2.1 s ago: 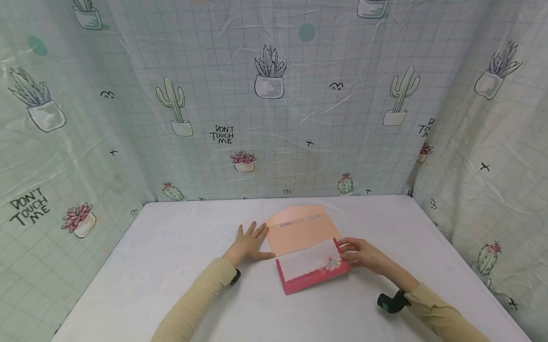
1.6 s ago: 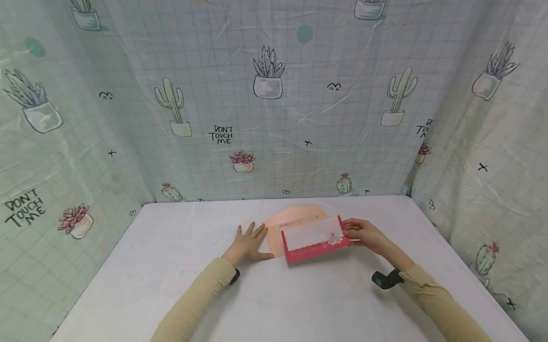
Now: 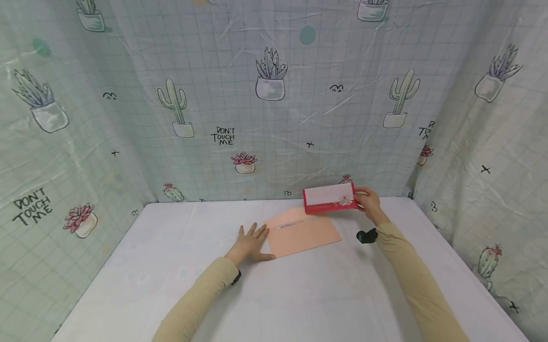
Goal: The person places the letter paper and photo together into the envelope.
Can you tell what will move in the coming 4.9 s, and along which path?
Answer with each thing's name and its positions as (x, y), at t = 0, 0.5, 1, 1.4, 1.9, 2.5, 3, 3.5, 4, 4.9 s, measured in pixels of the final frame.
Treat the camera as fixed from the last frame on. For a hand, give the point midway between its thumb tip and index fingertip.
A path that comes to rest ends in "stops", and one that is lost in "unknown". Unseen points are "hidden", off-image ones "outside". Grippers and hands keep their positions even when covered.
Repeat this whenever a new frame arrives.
folded letter paper with red floral border: (330, 199) (338, 199) (340, 201) (339, 202) (334, 201) (326, 203) (316, 205) (306, 209) (300, 212) (295, 214)
right hand: (353, 193) (361, 193) (364, 196) (363, 195) (357, 192) (348, 193) (335, 194) (324, 196) (320, 198) (312, 202)

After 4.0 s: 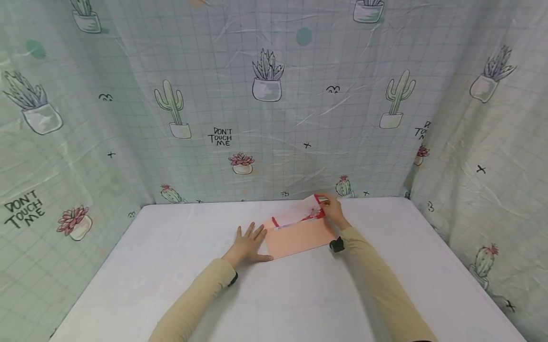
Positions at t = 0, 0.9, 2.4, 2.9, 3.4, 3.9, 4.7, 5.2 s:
right hand: (318, 200) (310, 203) (310, 209) (307, 210) (298, 217) (289, 220) (284, 221) (284, 221)

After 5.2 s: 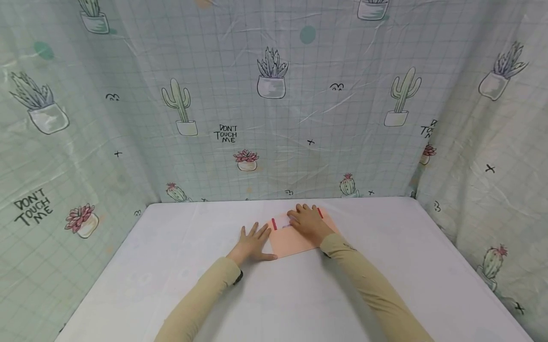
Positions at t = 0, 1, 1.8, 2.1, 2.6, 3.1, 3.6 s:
right hand: (287, 219) (289, 226) (289, 228) (289, 228) (289, 228) (291, 229) (304, 234)

